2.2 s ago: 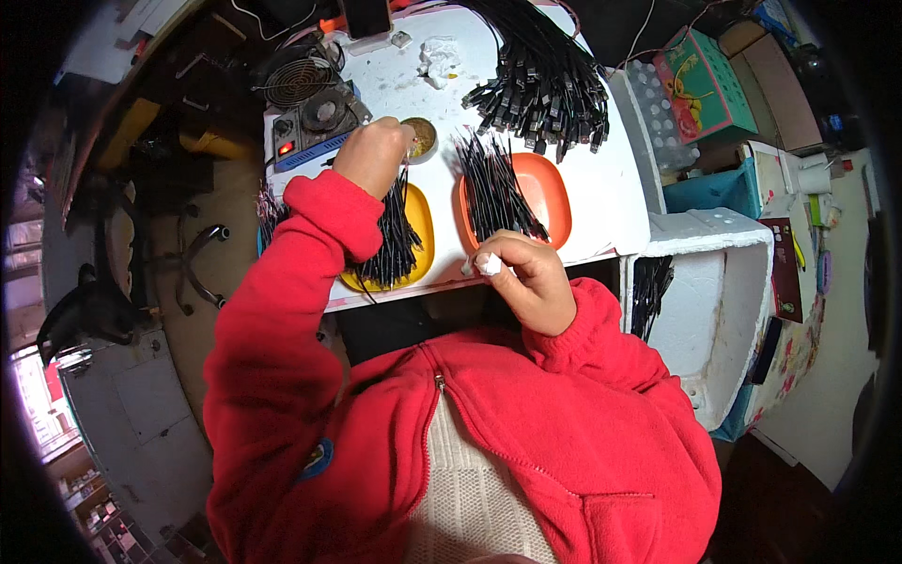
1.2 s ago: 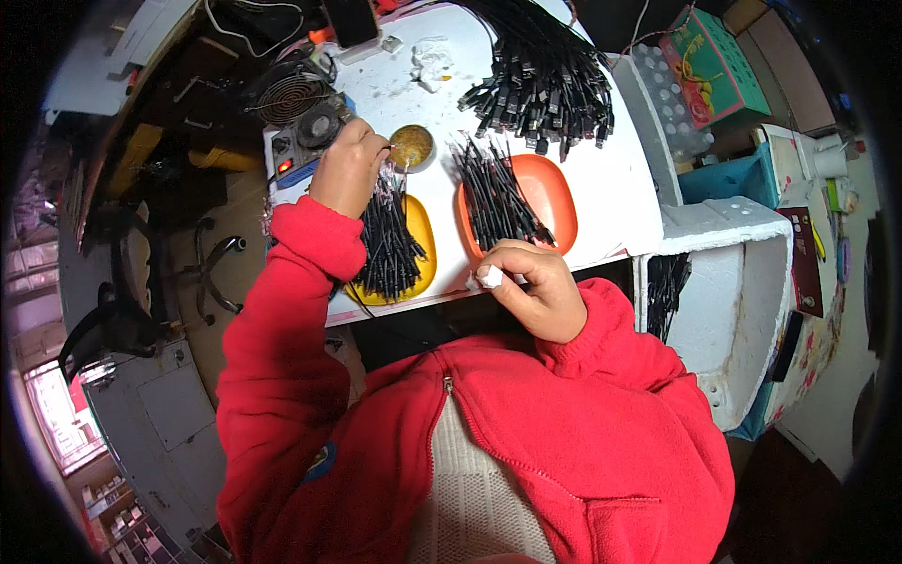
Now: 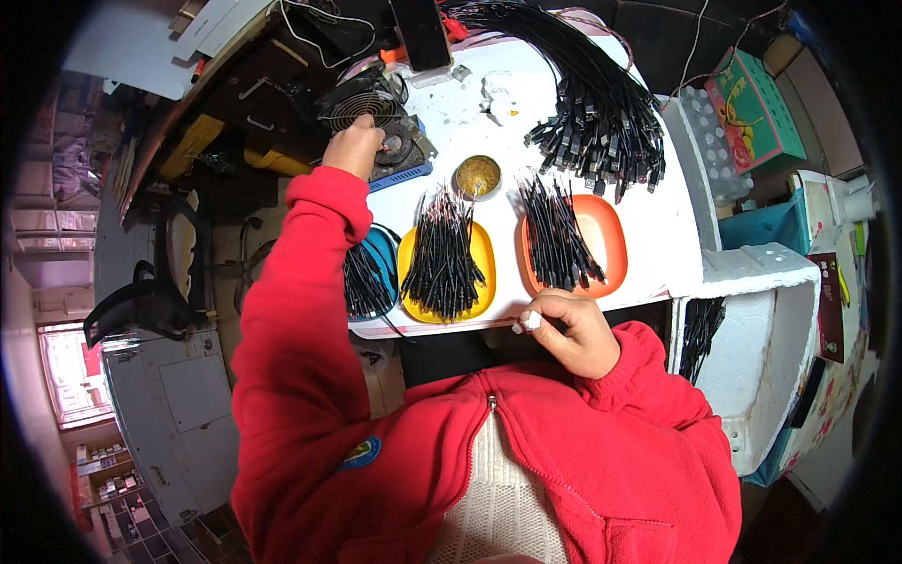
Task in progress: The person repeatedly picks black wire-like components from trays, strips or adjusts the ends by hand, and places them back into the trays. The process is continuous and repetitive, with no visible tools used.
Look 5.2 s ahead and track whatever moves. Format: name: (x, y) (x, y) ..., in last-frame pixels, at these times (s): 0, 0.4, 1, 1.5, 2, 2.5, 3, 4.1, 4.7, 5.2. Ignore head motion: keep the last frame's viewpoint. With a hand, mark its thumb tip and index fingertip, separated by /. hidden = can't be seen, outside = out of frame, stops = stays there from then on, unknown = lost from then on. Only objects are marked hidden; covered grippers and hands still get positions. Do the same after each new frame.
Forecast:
black multi-ended cable assembly: (383, 145) (385, 142) (466, 348) (773, 328) (711, 312) hidden hidden hidden hidden hidden
short black connector wire: hidden hidden hidden hidden hidden (340, 221) (320, 227) (453, 353) (474, 356) (471, 368)
short black connector wire: hidden hidden hidden hidden hidden hidden (477, 238) (457, 359) (479, 356) (474, 369)
left hand: (375, 142)/(376, 142) (378, 141)/(379, 139) (457, 334)/(466, 288) (418, 311)/(425, 293) (369, 290)/(370, 283) (367, 228)/(359, 229) (327, 234)/(324, 232) (435, 346)/(455, 333) (470, 365)/(486, 356) (463, 374)/(479, 363)
right hand: (531, 322)/(525, 321) (533, 323)/(528, 322) (472, 373)/(470, 349) (760, 356)/(751, 363) (709, 315)/(718, 327) (523, 290)/(535, 290) (473, 240)/(492, 240) (460, 353)/(471, 350) (493, 356)/(497, 349) (488, 377)/(490, 360)

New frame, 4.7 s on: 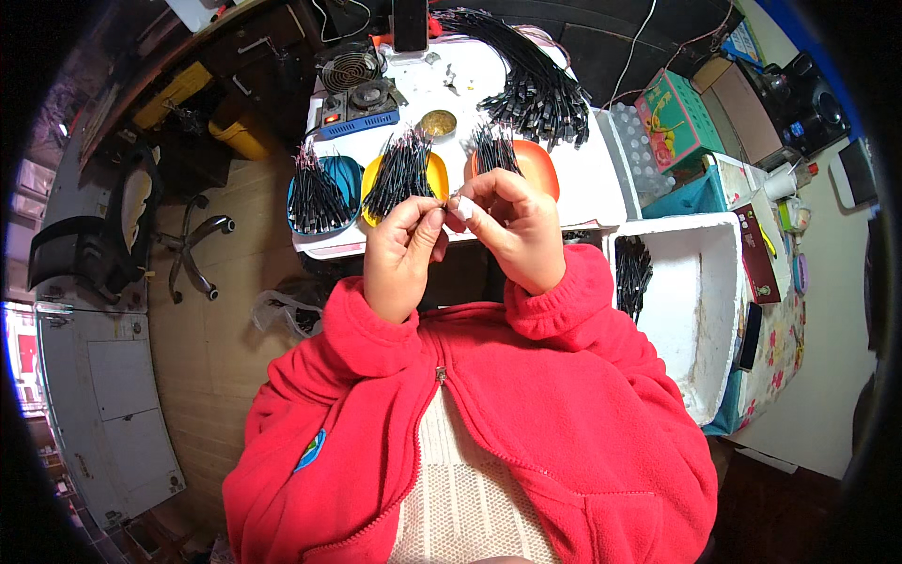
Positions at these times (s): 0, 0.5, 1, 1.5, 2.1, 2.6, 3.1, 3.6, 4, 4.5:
short black connector wire: (441, 209) (440, 213) (438, 221) (446, 227) (450, 220) (456, 220) (446, 215) (447, 208) (469, 202) (467, 217)
short black connector wire: (445, 209) (443, 213) (441, 221) (449, 227) (452, 220) (459, 220) (447, 215) (448, 212) (468, 205) (467, 220)
short black connector wire: hidden hidden hidden hidden hidden hidden (514, 174) (514, 155) (474, 200) (470, 214)
left hand: (438, 212)/(450, 214) (432, 217)/(446, 216) (432, 220)/(450, 240) (439, 232)/(454, 237) (444, 226)/(460, 224) (451, 224)/(464, 222) (446, 204)/(456, 204) (447, 185)/(458, 178) (468, 185)/(478, 176) (468, 194)/(480, 185)
right hand: (458, 207)/(461, 204) (457, 213)/(458, 203) (458, 218)/(451, 209) (469, 212)/(459, 216) (469, 207)/(451, 197) (463, 206)/(452, 202) (518, 166)/(523, 170) (519, 164)/(528, 161) (480, 211)/(490, 204) (488, 211)/(490, 205)

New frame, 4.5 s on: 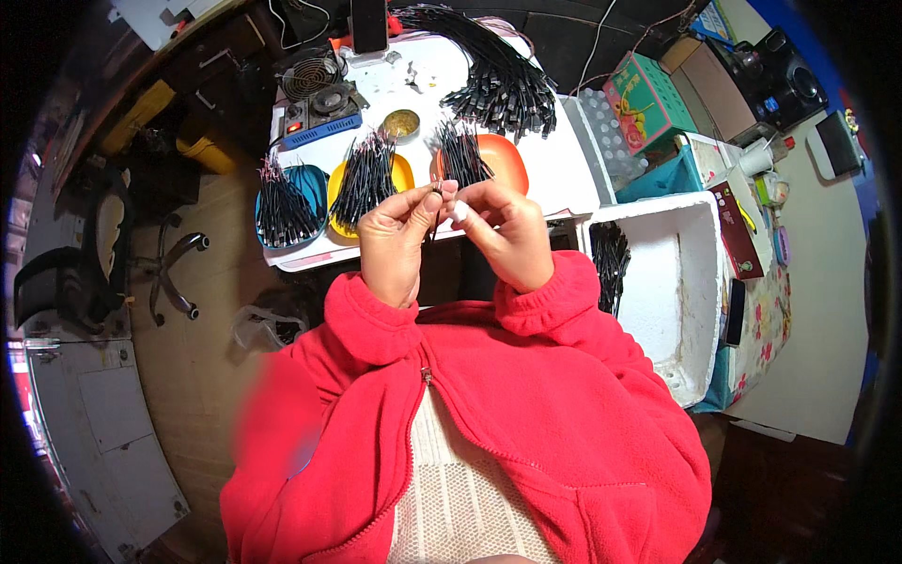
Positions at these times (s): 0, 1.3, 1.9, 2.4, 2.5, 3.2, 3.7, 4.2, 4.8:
short black connector wire: (434, 219) (420, 204) (419, 150) (410, 212) (421, 236) (443, 213) (447, 220) (453, 229) (446, 236)
short black connector wire: (434, 221) (421, 204) (422, 153) (412, 212) (423, 236) (444, 213) (449, 220) (454, 229) (448, 236)
short black connector wire: (437, 216) (422, 204) (425, 156) (413, 212) (424, 236) (446, 213) (450, 220) (456, 229) (449, 236)
long black USB cable: hidden (509, 71) (439, 158) (407, 171) (425, 191) (447, 215) (452, 220) (457, 229) (451, 238)
left hand: (433, 196)/(444, 185) (421, 202)/(428, 214) (405, 102)/(422, 107) (402, 211)/(418, 218) (415, 237)/(429, 244) (439, 215)/(452, 216) (439, 223)/(454, 226) (447, 234)/(461, 239) (440, 240)/(455, 245)
right hand: (455, 211)/(457, 204) (512, 79)/(521, 78) (459, 196)/(472, 187) (444, 189)/(436, 183) (452, 167)/(441, 157) (466, 213)/(461, 204) (473, 215)/(467, 211) (478, 219)/(470, 217) (473, 236)/(471, 233)

